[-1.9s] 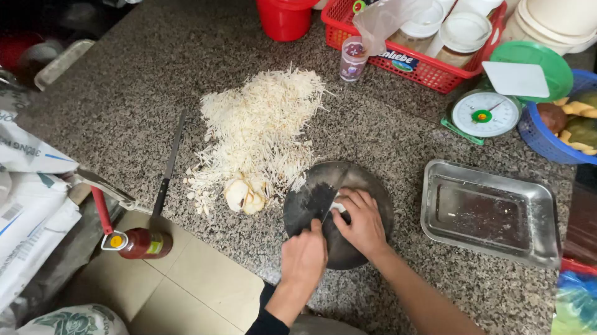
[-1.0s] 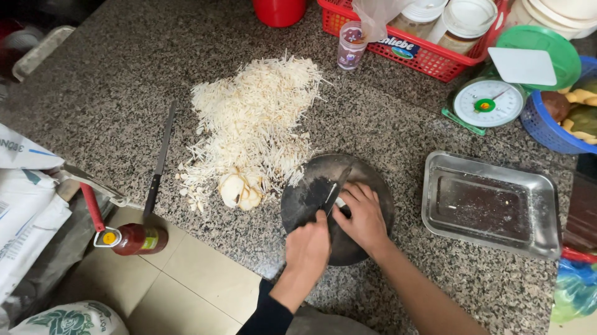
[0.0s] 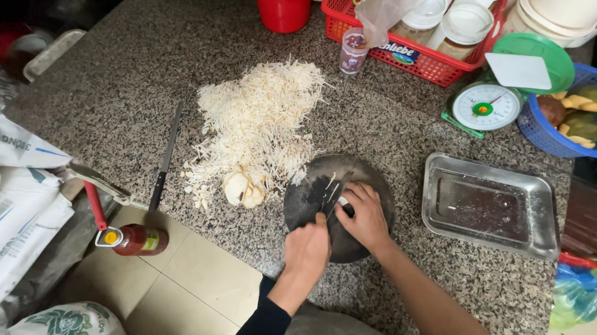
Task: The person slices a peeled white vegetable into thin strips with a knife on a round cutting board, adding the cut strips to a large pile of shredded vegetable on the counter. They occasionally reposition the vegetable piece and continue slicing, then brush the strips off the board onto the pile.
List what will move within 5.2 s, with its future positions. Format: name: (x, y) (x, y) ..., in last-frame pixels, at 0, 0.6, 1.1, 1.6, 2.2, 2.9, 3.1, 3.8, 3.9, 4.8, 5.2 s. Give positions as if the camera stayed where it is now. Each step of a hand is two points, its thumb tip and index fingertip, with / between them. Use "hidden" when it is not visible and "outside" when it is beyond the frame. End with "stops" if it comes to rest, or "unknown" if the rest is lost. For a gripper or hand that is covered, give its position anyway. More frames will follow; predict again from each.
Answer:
cleaver knife: (337, 193) (343, 180) (337, 192) (344, 180) (338, 192) (344, 180) (337, 188) (345, 182) (345, 180) (346, 183) (341, 187)
left hand: (318, 236)/(317, 223) (326, 217)/(326, 210) (317, 234)/(317, 223) (328, 226)/(326, 211) (319, 234)/(318, 225) (326, 219)/(325, 210) (321, 225)/(319, 217) (326, 220)/(325, 212) (328, 223)/(326, 209) (329, 226)/(327, 214) (324, 223)/(322, 218)

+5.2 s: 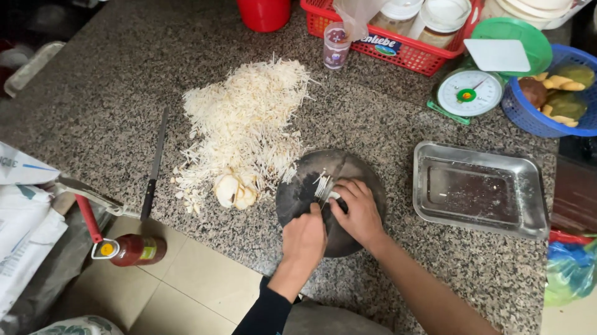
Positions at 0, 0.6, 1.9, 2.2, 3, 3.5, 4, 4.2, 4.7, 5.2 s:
left hand: (316, 220)/(314, 215) (321, 222)/(319, 214) (322, 216)/(320, 207) (325, 213)/(321, 208) (327, 211)/(322, 207) (317, 223)/(313, 214) (316, 233)/(316, 223) (320, 230)/(319, 218) (321, 220)/(319, 208) (319, 236)/(318, 222)

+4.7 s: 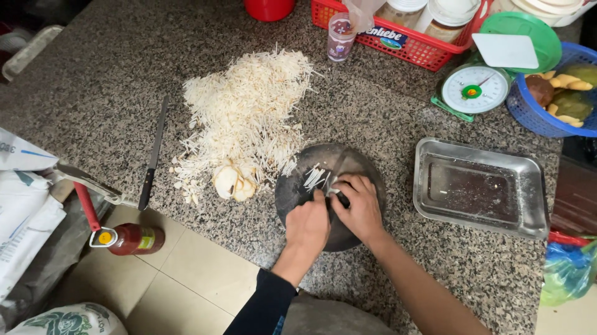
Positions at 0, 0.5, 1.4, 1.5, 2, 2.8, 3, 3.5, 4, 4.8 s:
cleaver knife: (333, 171) (334, 183) (333, 184) (334, 183) (340, 171) (339, 174) (334, 172) (337, 183) (340, 173) (339, 183)
left hand: (319, 213)/(317, 201) (317, 228)/(316, 214) (315, 227)/(314, 216) (314, 226)/(314, 214) (325, 212)/(323, 199) (325, 218)/(323, 205) (323, 216)/(319, 203) (321, 230)/(318, 213) (325, 212)/(323, 201) (327, 222)/(324, 217)

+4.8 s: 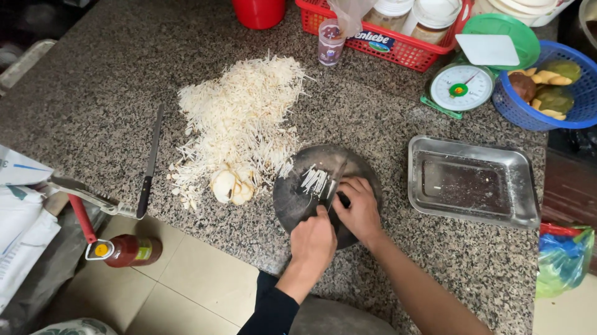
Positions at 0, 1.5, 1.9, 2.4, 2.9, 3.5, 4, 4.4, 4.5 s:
left hand: (324, 222)/(321, 218) (325, 219)/(322, 209) (320, 217)/(316, 212) (321, 229)/(318, 218) (324, 221)/(321, 211) (326, 230)/(321, 224) (328, 227)/(324, 213) (323, 229)/(320, 220) (324, 234)/(321, 223)

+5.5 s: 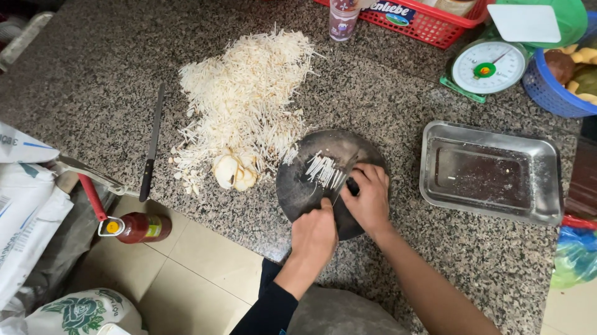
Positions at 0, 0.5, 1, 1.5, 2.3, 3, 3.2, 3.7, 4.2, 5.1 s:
cleaver knife: (342, 178) (337, 168) (317, 173) (305, 152) (215, 127) (176, 159) (182, 161) (191, 161) (236, 174) (290, 176)
white vegetable slice: hidden hidden hidden hidden (214, 180) (199, 171) (201, 173) (219, 179) (308, 169) (308, 181)
small bunch of white vegetable strips: (326, 171) (326, 171) (311, 163) (288, 136) (288, 136) hidden hidden hidden hidden hidden
left hand: (325, 220)/(324, 209) (323, 209)/(319, 204) (302, 204)/(298, 200) (286, 183)/(285, 177) (202, 148)/(203, 148) (164, 183)/(170, 178) (170, 184)/(173, 176) (187, 185)/(190, 182) (238, 205)/(234, 198) (281, 211)/(276, 206)
right hand: (342, 186)/(349, 175) (348, 179)/(348, 173) (369, 172)/(370, 166) (362, 170)/(366, 164) (284, 161)/(292, 151) (212, 183)/(211, 153) (216, 181)/(212, 155) (235, 172)/(235, 165) (314, 156)/(309, 146) (307, 186)/(305, 173)

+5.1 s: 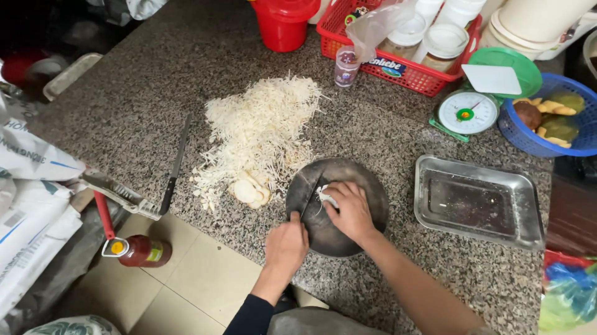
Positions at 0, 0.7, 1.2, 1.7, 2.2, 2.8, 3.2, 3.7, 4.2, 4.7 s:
cleaver knife: (311, 194) (325, 190) (328, 183) (328, 188) (329, 183) (327, 194) (332, 181) (328, 193) (327, 184) (330, 193)
left hand: (302, 225)/(296, 222) (313, 234)/(311, 223) (315, 217)/(314, 213) (313, 227)/(312, 219) (315, 219)/(315, 215) (311, 229)/(311, 223) (316, 216)/(317, 209) (311, 232)/(311, 223) (314, 221)/(312, 214) (313, 232)/(312, 223)

